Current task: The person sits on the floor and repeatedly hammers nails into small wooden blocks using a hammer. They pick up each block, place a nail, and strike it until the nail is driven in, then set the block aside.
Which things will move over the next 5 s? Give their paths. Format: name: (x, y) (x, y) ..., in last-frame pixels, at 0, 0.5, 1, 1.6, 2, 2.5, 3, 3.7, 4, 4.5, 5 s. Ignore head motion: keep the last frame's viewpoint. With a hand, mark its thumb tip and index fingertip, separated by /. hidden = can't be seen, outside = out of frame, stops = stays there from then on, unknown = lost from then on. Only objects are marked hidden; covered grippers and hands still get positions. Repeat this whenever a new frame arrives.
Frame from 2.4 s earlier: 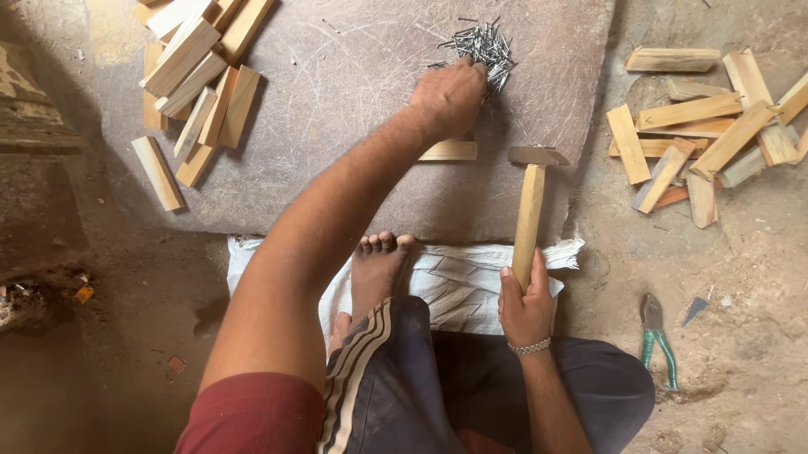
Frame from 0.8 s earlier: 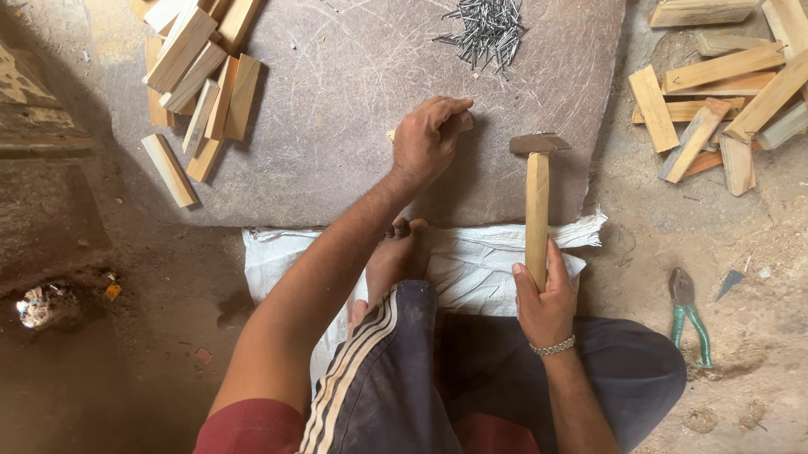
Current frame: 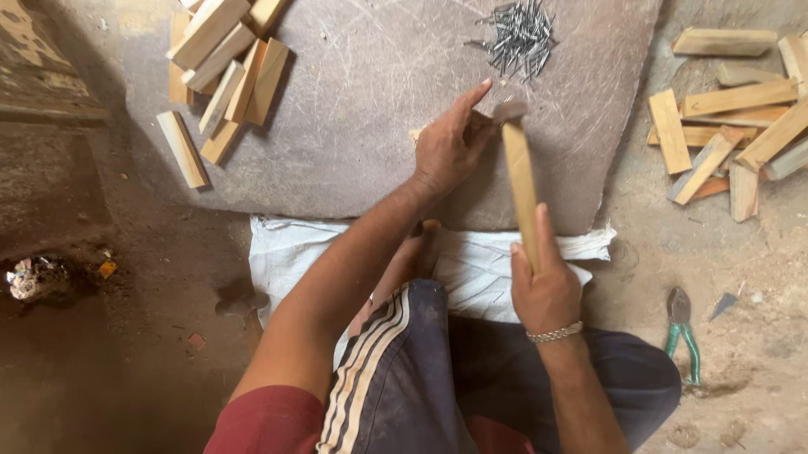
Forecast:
hammer with wooden handle: (521, 179) (522, 175) (558, 222) (569, 207) (570, 204) (570, 209) (580, 210) (577, 209) (577, 208) (552, 194) (555, 207)
pale yellow wooden block: (452, 131) (460, 126) (460, 130) hidden hidden hidden (791, 147) stops
orange-brown wooden block: (245, 81) (245, 81) (245, 81) (245, 81) (269, 79) (297, 78) (481, 134) stops
left hand: (493, 131)/(485, 79) (475, 143)/(479, 86) (459, 139)/(456, 124) (405, 113)/(391, 92) (280, 90)/(272, 78) (300, 99)/(296, 80) (473, 147)/(478, 131) (511, 64)/(490, 54) (521, 56)/(508, 52) (464, 86)/(456, 95) (463, 134)/(459, 129)
right hand: (516, 250)/(549, 208) (514, 247)/(546, 209) (530, 281)/(549, 250) (542, 267)/(553, 236) (542, 266)/(550, 235) (542, 267)/(551, 236) (550, 265)/(562, 234) (547, 264)/(563, 231) (547, 264)/(567, 233) (526, 255)/(565, 224) (531, 273)/(562, 239)

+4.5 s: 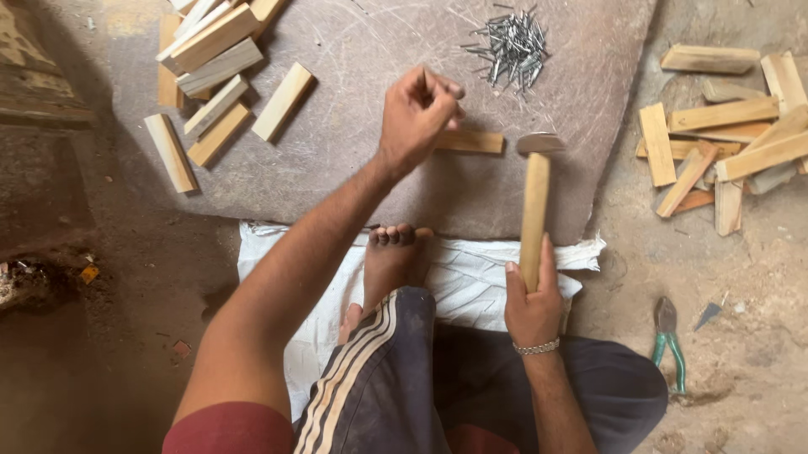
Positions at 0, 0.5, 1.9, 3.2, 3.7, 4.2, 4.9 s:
hammer with wooden handle: (535, 204) (538, 217) (531, 214) (541, 226) (551, 219) (551, 219) (523, 202)
orange-brown wooden block: (465, 141) (465, 141) (438, 139) (437, 144) (423, 168) (461, 138) (461, 138)
left hand: (448, 98)/(441, 106) (448, 144)/(444, 140) (480, 134)/(482, 128) (475, 138)/(479, 114) (420, 169)/(429, 153) (497, 88)/(471, 88) (460, 103)/(454, 102)
right hand: (510, 264)/(547, 234) (515, 283)/(545, 248) (507, 276)/(537, 242) (518, 288)/(546, 253) (521, 278)/(550, 247) (519, 278)/(548, 246) (502, 263)/(539, 233)

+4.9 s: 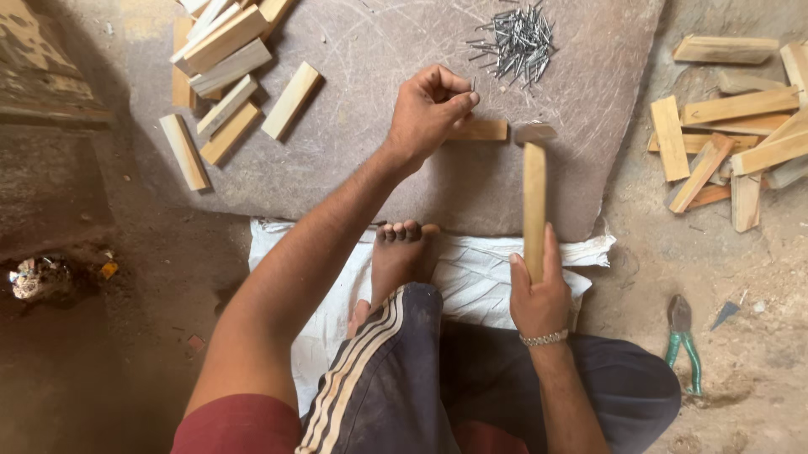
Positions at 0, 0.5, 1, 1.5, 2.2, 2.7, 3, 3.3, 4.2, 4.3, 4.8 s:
hammer with wooden handle: (534, 197) (551, 224) (549, 217) (550, 216) (540, 169) (529, 170) (550, 215) (537, 222) (557, 216) stops
orange-brown wooden block: (470, 130) (462, 125) (455, 121) (455, 121) (454, 128) (442, 124) (452, 121) (612, 89) (719, 115) (732, 118) (802, 135)
tan wooden block with pale side: (292, 100) (292, 100) (292, 100) (292, 100) (292, 100) (292, 100) (292, 100) (292, 100) (437, 129) (469, 139) (470, 144)
left hand: (470, 97)/(464, 96) (483, 130)/(484, 128) (490, 111)/(493, 105) (492, 111)/(494, 106) (490, 124)/(479, 70) (461, 126)/(462, 73) (435, 139)/(437, 123) (606, 133)/(603, 116) (420, 127)/(427, 115) (452, 143)/(465, 130) (447, 47)/(452, 53)
right hand: (513, 258)/(551, 227) (527, 285)/(558, 255) (522, 277)/(551, 246) (523, 277)/(553, 246) (525, 238)/(569, 200) (511, 242)/(547, 212) (523, 281)/(549, 253) (505, 278)/(531, 252) (520, 271)/(541, 243) stops

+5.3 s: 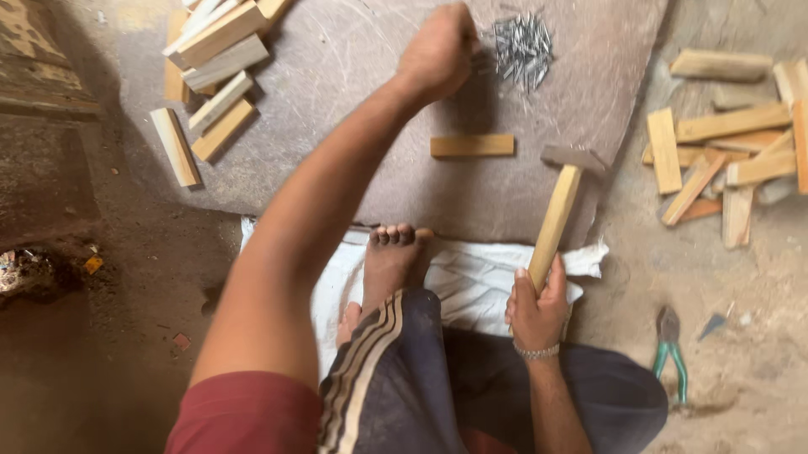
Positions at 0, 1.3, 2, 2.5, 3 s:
hammer with wooden handle: (555, 214) (535, 204) (538, 196) (550, 180) (528, 206)
tan wooden block with pale side: (472, 146) (451, 137) stops
left hand: (466, 42)/(464, 44) (489, 126)/(497, 116) (489, 131)/(497, 119) (485, 139)/(485, 78) (470, 144)/(482, 92)
right hand: (519, 272)/(545, 244) (510, 262)/(537, 235) (517, 266)/(554, 234) (529, 260)/(574, 227) (508, 273)/(542, 241)

